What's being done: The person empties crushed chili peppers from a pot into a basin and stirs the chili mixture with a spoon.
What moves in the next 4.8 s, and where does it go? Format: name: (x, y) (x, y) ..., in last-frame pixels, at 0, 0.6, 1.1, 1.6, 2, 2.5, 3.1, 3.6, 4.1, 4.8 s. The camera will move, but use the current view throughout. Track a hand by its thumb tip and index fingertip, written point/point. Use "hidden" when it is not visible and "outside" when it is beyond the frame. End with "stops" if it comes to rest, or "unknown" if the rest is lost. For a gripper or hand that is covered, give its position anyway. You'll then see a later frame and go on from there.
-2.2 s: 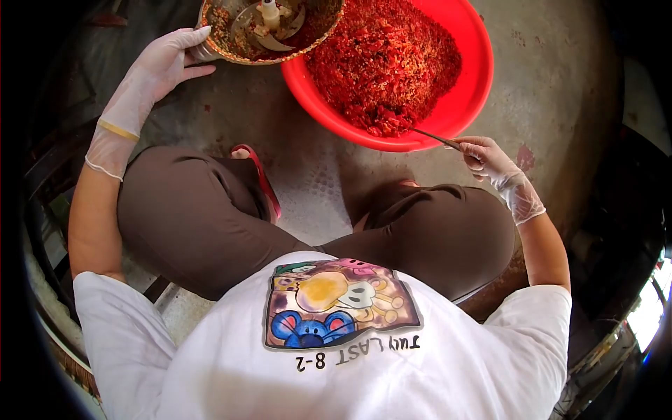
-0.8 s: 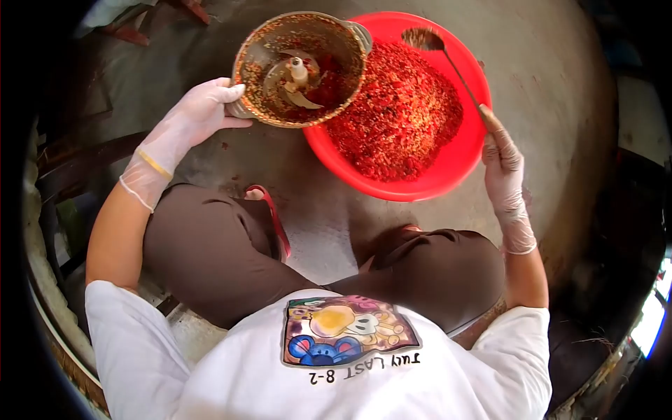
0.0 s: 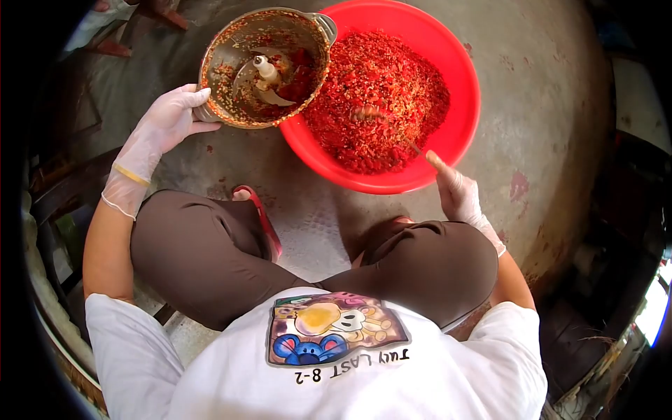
long metal spoon: (402, 133) (396, 140) (413, 106) (417, 91) (427, 89) (422, 95) (394, 144) (341, 133) (339, 135) (389, 169)
right hand: (440, 176)/(432, 155) (441, 176)/(429, 154) (452, 154)/(443, 132) (451, 138)/(444, 118) (454, 141)/(448, 122) (450, 142)/(443, 125) (444, 178)/(430, 156) (399, 159)/(377, 140) (401, 154)/(374, 137) (439, 196)/(420, 177)

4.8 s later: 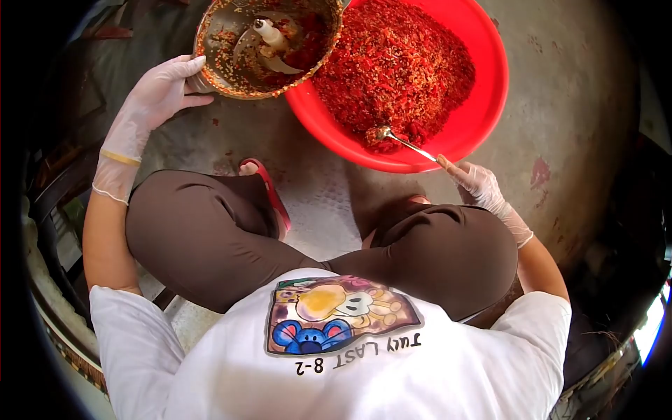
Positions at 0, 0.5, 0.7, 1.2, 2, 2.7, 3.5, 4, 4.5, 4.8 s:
long metal spoon: (407, 145) (417, 145) (423, 151) (427, 156) (462, 66) (374, 9) (373, 120) (425, 148) (430, 153) (440, 150)
right hand: (460, 178)/(441, 156) (460, 184)/(448, 163) (463, 190)/(452, 170) (468, 176)/(454, 175) (557, 134)/(520, 122) (474, 113)/(458, 65) (428, 152)/(409, 132) (473, 180)/(459, 163) (473, 169)/(462, 169) (485, 167)/(471, 170)

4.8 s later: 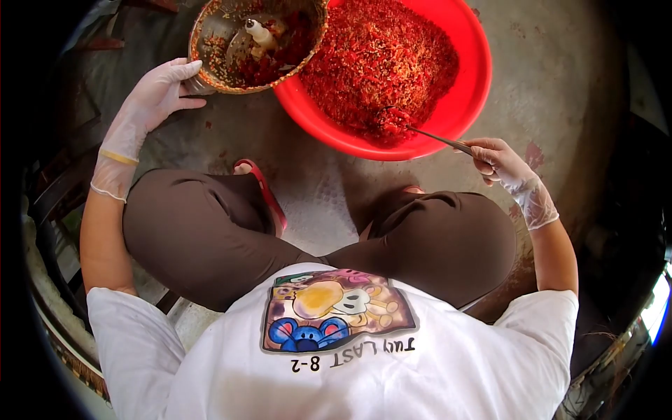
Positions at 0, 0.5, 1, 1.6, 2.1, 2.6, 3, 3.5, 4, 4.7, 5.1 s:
long metal spoon: (427, 134) outside outside (451, 119) (432, 135) (425, 133) (421, 139) (436, 128) outside (407, 99) (392, 114)
right hand: (473, 147)/(460, 152) (509, 66)/(483, 46) (429, 38)/outside (481, 161)/(478, 142) (466, 174)/(460, 156) (466, 163)/(455, 150) (459, 161)/(450, 157) (482, 146)/(467, 148) (435, 64)/(417, 22) (457, 138)/(450, 121) (440, 153)/(427, 133)

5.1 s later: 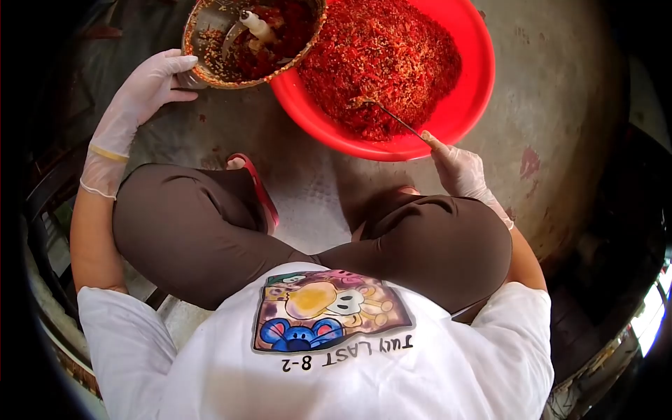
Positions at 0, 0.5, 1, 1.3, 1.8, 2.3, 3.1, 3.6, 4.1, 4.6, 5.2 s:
metal food chopper bowl with blade: (253, 37) (254, 38) (256, 37) (256, 30) (253, 23) (253, 24) (253, 28) (253, 32) stops
long metal spoon: (392, 114) (408, 134) (403, 140) (420, 115) outside (435, 53) (404, 95) (412, 132) (385, 127) (437, 123) (427, 135)
right hand: (438, 157)/(427, 137) (451, 167)/(443, 153) (448, 155)/(438, 159) (475, 140)/(459, 143) (414, 74)/(393, 23) (482, 108)/(477, 86) (456, 142)/(443, 119) (466, 159)/(445, 141) (445, 159)/(424, 139) (478, 168)/(471, 147) (464, 184)/(454, 159)

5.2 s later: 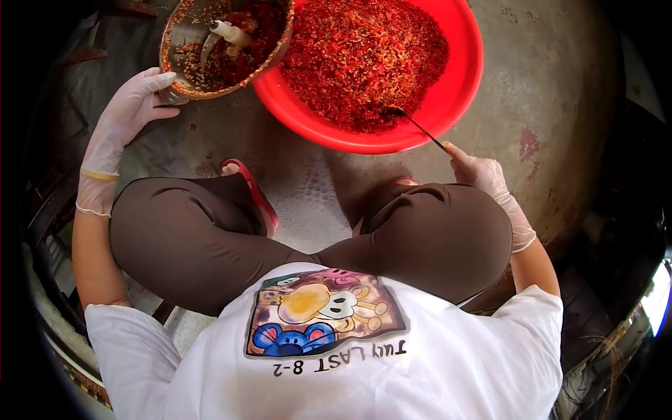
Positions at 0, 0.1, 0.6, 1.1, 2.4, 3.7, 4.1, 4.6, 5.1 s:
long metal spoon: (416, 124) (411, 127) (398, 128) (427, 100) (436, 112) (389, 117) (394, 120) (430, 58) outside
right hand: (459, 171)/(446, 146) (455, 173)/(441, 147) (441, 150)/(430, 149) (485, 132)/(466, 128) (474, 150)/(466, 134) (430, 124)/(420, 123) (447, 117)/(436, 125) (510, 84)/(484, 89) (386, 44)/outside

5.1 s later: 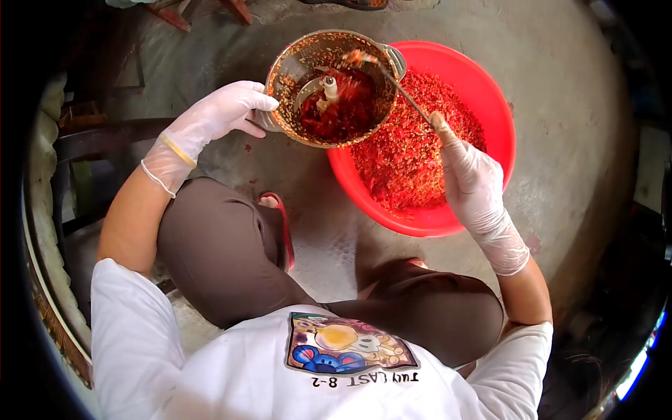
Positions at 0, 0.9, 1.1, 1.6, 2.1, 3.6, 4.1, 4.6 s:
metal food chopper bowl with blade: (332, 88) (332, 104) stops
long metal spoon: (396, 85) (393, 187) (403, 199) (424, 212) (437, 218) (426, 182) (435, 213) (420, 202)
right hand: (455, 161)/(443, 119) (431, 227)/(419, 205) (441, 237)/(429, 215) (460, 247)/(452, 230) (471, 237)/(460, 237) (461, 225)/(453, 205) (478, 240)/(461, 220) (463, 236)/(448, 214)

